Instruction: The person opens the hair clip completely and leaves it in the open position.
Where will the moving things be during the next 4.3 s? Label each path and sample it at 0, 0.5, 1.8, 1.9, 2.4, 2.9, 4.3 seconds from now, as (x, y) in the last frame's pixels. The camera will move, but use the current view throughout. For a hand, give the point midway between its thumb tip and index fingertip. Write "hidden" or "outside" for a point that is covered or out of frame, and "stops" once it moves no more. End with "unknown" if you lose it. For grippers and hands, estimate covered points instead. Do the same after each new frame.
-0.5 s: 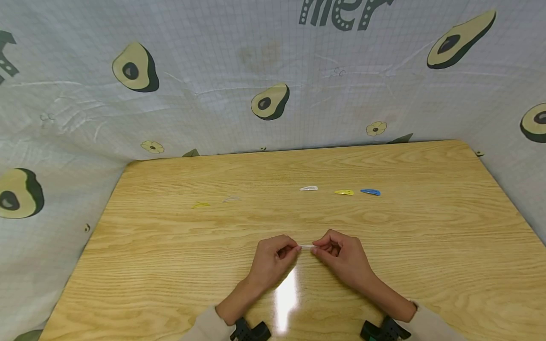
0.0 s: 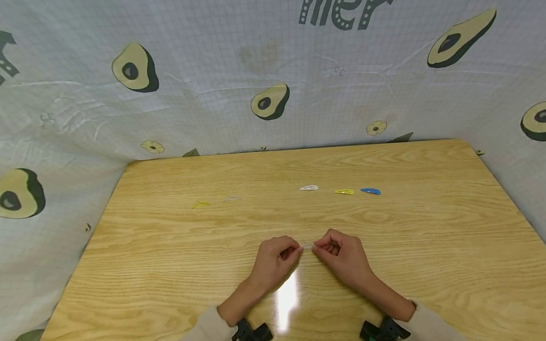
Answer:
pale pinkish-beige snap hair clip: (307, 247) (307, 244) (284, 210) (281, 207) (272, 198) (267, 193) (265, 194)
left hand: (298, 251) (298, 245) (274, 212) (271, 209) (261, 200) (256, 195) (254, 196)
right hand: (311, 248) (310, 246) (286, 211) (284, 208) (276, 198) (271, 192) (269, 193)

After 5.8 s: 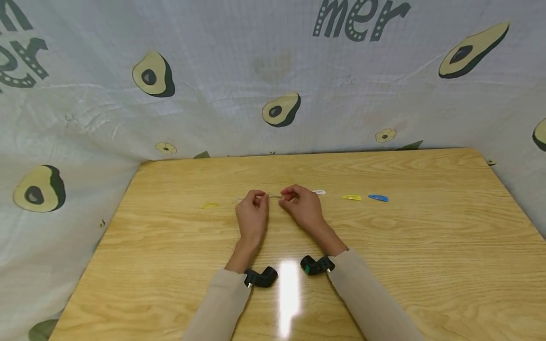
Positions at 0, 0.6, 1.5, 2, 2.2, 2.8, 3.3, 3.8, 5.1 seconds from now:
white snap hair clip: (319, 192) (319, 192) (317, 191) (317, 193) (317, 194) (316, 197) (316, 197) (312, 205) (302, 238)
left hand: (264, 195) (301, 192) (306, 192) (306, 193) (306, 193) (306, 193) (307, 194) (303, 205) (294, 239)
right hand: (277, 197) (311, 190) (318, 190) (318, 192) (318, 193) (318, 197) (317, 199) (313, 205) (305, 239)

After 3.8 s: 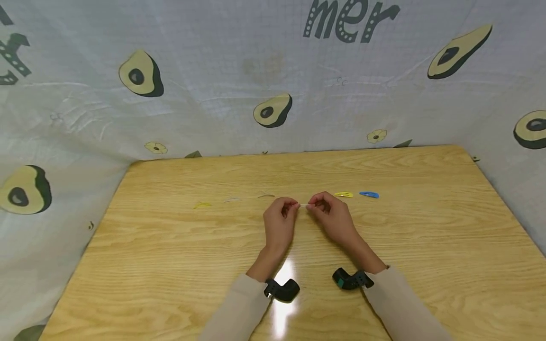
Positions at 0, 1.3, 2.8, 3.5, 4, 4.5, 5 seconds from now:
white snap hair clip: (304, 205) (294, 237) (291, 246) stops
left hand: (295, 204) (286, 239) (280, 251) stops
right hand: (305, 205) (297, 238) (292, 247) stops

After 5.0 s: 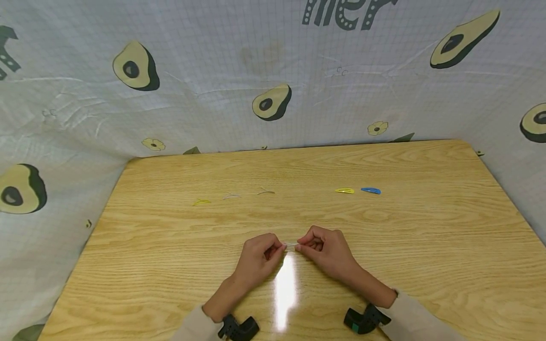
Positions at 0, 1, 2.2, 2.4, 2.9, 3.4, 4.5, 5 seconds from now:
white snap hair clip: (291, 244) (291, 237) (298, 199) (300, 195) (303, 188) stops
left hand: (280, 252) (282, 238) (287, 201) (289, 198) (292, 190) stops
right hand: (293, 246) (294, 240) (302, 200) (303, 196) (308, 188) stops

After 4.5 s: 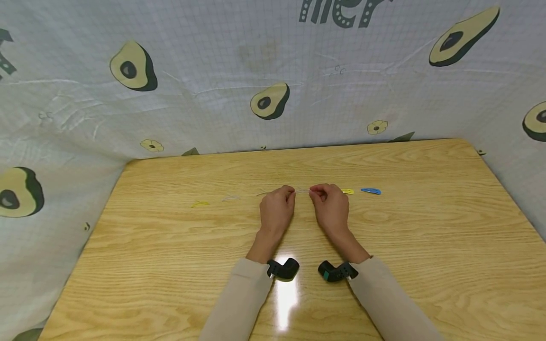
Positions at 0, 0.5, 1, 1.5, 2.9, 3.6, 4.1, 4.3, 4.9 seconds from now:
yellow snap hair clip: (347, 191) (347, 191) (347, 191) (347, 191) (342, 191) (342, 193) (338, 196) (334, 197) (317, 209)
left hand: (290, 192) (290, 191) (313, 190) (333, 193) (333, 189) (332, 190) (328, 194) (324, 197) (307, 209)
right hand: (307, 191) (307, 190) (321, 185) (343, 190) (343, 191) (343, 193) (339, 197) (334, 201) (319, 210)

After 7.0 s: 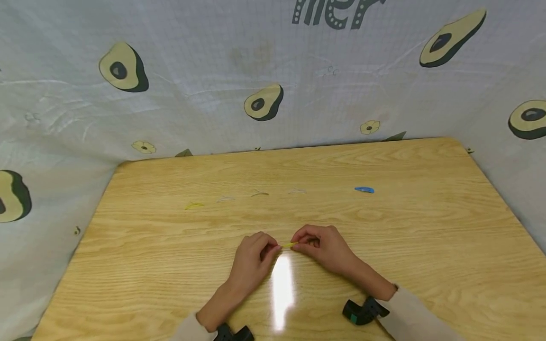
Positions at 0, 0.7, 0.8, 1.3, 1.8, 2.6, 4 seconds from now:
yellow snap hair clip: (288, 245) (288, 245) (288, 245) (288, 244) (287, 246) (287, 244) (306, 214)
left hand: (275, 248) (275, 248) (275, 249) (275, 249) (275, 251) (275, 250) (295, 217)
right hand: (288, 245) (289, 245) (289, 245) (289, 245) (289, 246) (289, 245) (309, 216)

